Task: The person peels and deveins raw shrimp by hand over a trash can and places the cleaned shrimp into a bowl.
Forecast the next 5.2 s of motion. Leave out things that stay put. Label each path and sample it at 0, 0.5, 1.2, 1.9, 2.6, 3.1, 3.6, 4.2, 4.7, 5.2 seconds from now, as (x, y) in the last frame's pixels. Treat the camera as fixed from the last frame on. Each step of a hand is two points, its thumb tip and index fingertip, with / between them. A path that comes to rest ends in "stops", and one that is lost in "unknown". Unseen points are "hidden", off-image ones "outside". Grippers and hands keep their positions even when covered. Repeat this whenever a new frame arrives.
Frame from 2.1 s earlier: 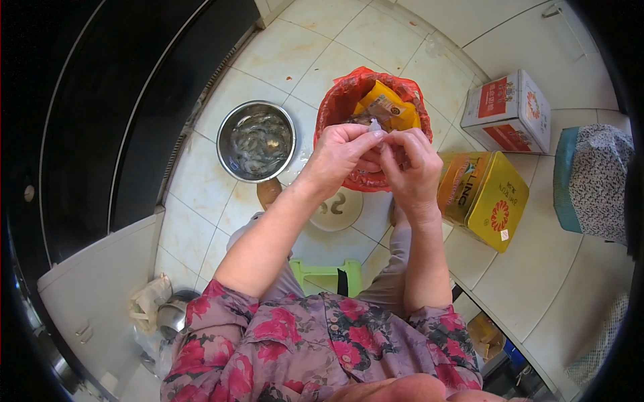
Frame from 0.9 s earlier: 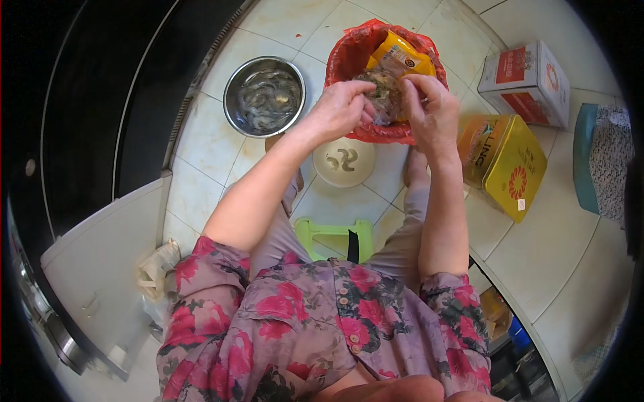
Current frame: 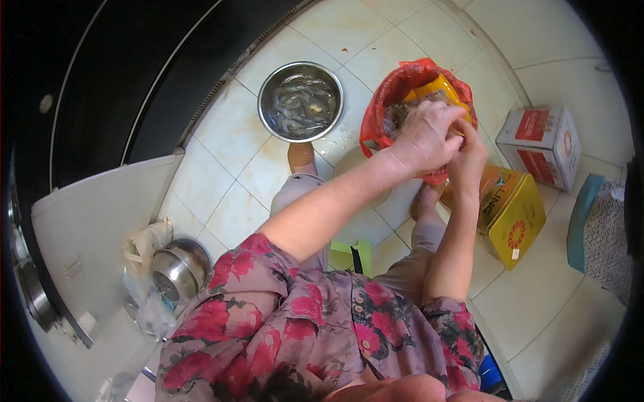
raw gray shrimp: hidden hidden hidden (348, 87) (449, 125) (440, 119) (447, 120) (445, 112) (448, 111) (432, 114)
left hand: (457, 134)/(460, 108) (312, 106)/(312, 105) (308, 109)/(309, 109) (337, 68)/(350, 78) (454, 117)/(451, 125) (451, 116)/(445, 122) (458, 119)/(456, 129) (461, 118)/(462, 122) (456, 107)/(457, 112) (445, 125)/(442, 119)
right hand: (448, 136)/(455, 119) (420, 135)/(423, 115) (417, 137)/(420, 119) (423, 136)/(432, 114) (458, 146)/(461, 141) (451, 141)/(452, 147) (458, 146)/(451, 147) (463, 134)/(456, 134) (468, 130)/(474, 125) (452, 131)/(456, 125)

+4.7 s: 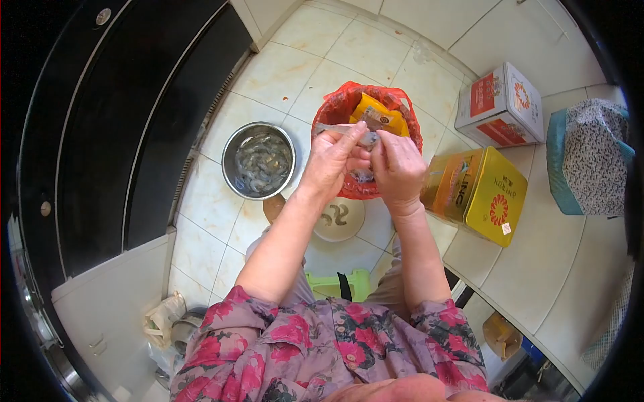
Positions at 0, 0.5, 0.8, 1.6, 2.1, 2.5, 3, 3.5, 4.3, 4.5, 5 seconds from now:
raw gray shrimp: (354, 134) (345, 142) (346, 143) (340, 136) (339, 136) (325, 125) (340, 136) (343, 139) (349, 145) stops
left hand: (359, 127)/(365, 130) (360, 146)/(356, 142) (362, 147)/(360, 143) (354, 136)/(352, 128) (350, 135)/(347, 130) (325, 119)/(332, 117) (355, 133)/(358, 134) (362, 137)/(363, 137) (364, 149)/(366, 142) (368, 149)/(369, 141) (367, 147)/(371, 141)
right hand: (381, 141)/(383, 135) (369, 148)/(371, 142) (381, 144)/(383, 137) (385, 141)/(385, 135) (378, 143)/(378, 135) (388, 137)/(392, 126) (364, 148)/(368, 131) (367, 151)/(371, 143) (367, 153)/(372, 145) (365, 151)/(373, 144) (372, 151)/(378, 144)

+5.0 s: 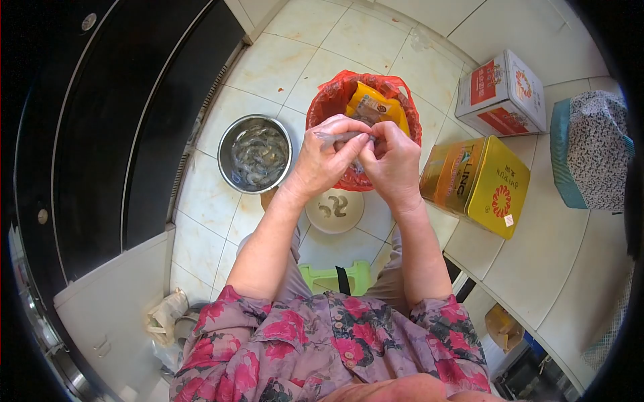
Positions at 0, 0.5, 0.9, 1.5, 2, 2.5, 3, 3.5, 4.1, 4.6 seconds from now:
raw gray shrimp: (347, 136) (343, 135) (339, 131) (332, 130) (332, 142) (325, 131) (329, 132) (309, 121) (317, 128) (328, 123)
left hand: (362, 137)/(365, 131) (358, 135)/(362, 129) (359, 131)/(364, 128) (352, 135)/(352, 128) (350, 150)/(352, 144) (348, 142)/(347, 129) (350, 139)/(349, 128) (325, 119)/(326, 111) (339, 133)/(337, 119) (341, 128)/(345, 114)
right hand: (367, 141)/(373, 134) (365, 142)/(370, 137) (371, 136)/(373, 133) (371, 135)/(370, 128) (360, 144)/(357, 137) (360, 147)/(355, 141) (361, 143)/(362, 138) (386, 137)/(385, 128) (381, 133)/(378, 116) (362, 140)/(362, 135)

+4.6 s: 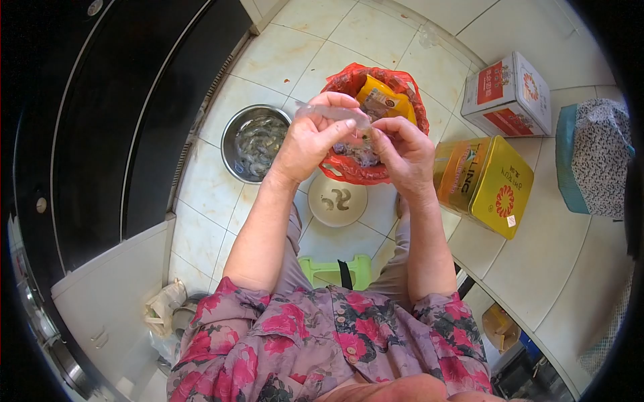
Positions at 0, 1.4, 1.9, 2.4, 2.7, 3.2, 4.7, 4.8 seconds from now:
raw gray shrimp: (340, 114) (366, 113) (382, 119) (384, 122) (386, 122) (387, 121) (385, 121) (378, 123)
left hand: (354, 119)/(358, 105) (364, 133)/(372, 132) (362, 139)/(368, 123) (366, 137)/(373, 122) (369, 136)/(372, 125) (373, 140)/(371, 127) (370, 131)/(379, 129) (365, 123)/(378, 124)
right hand: (374, 133)/(373, 128) (370, 132)/(375, 123) (371, 135)/(368, 138) (378, 133)/(370, 126) (379, 134)/(372, 126) (380, 133)/(377, 137) (390, 121)/(382, 122) (387, 121)/(379, 123)

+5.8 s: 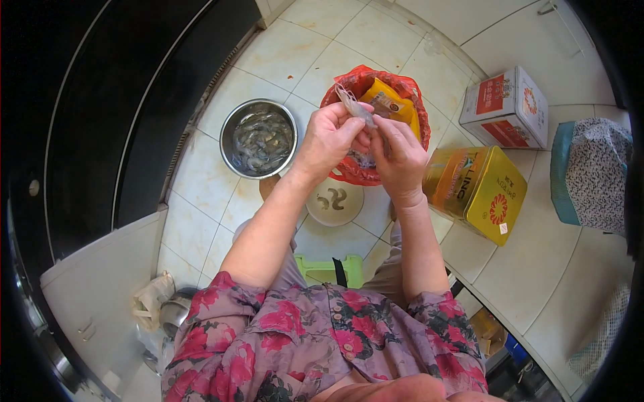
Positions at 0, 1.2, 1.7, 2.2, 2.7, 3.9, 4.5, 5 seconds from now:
raw gray shrimp: (359, 112) (367, 114) (371, 118) (371, 122) (366, 127) (373, 115) (376, 116) (367, 112)
left hand: (362, 118)/(373, 111) (364, 120)/(373, 126) (363, 120)/(373, 125) (360, 118)/(366, 131) (356, 127)/(368, 127) (364, 118)/(367, 121) (367, 119)/(367, 122) (366, 117)/(370, 116)
right hand: (375, 131)/(379, 117) (373, 135)/(373, 124) (375, 135)/(372, 129) (377, 135)/(369, 134) (374, 143)/(366, 142) (369, 126)/(370, 118) (377, 130)/(374, 122) (370, 128)/(368, 122)

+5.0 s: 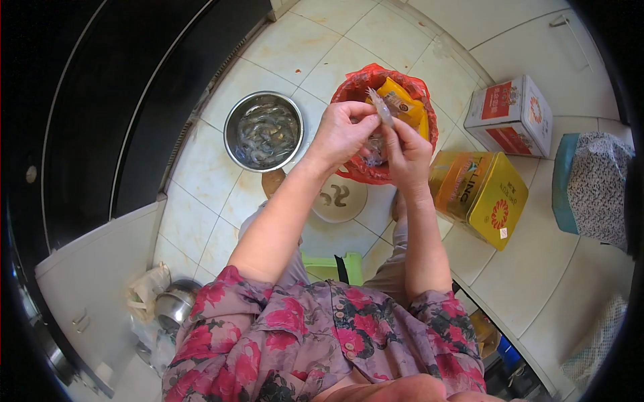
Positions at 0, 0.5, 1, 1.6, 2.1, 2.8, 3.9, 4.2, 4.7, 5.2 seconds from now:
raw gray shrimp: (383, 112) (385, 120) (384, 124) (388, 123) (390, 121) (401, 128) (403, 135) (405, 139) (425, 139) (406, 131)
left hand: (383, 117)/(386, 116) (379, 127)/(387, 124) (377, 129)/(385, 129) (383, 128)/(384, 127) (378, 119)/(375, 116) (389, 130)/(387, 129) (399, 135)/(403, 128) (385, 116)/(393, 106) (388, 114)/(398, 102) (415, 135)/(421, 142)
right hand: (385, 128)/(383, 121) (383, 140)/(383, 135) (386, 140)/(382, 143) (386, 132)/(383, 137) (396, 132)/(387, 147) (396, 136)/(396, 132) (404, 134)/(397, 150) (413, 135)/(405, 150) (446, 126)/(418, 114) (416, 134)/(412, 110)

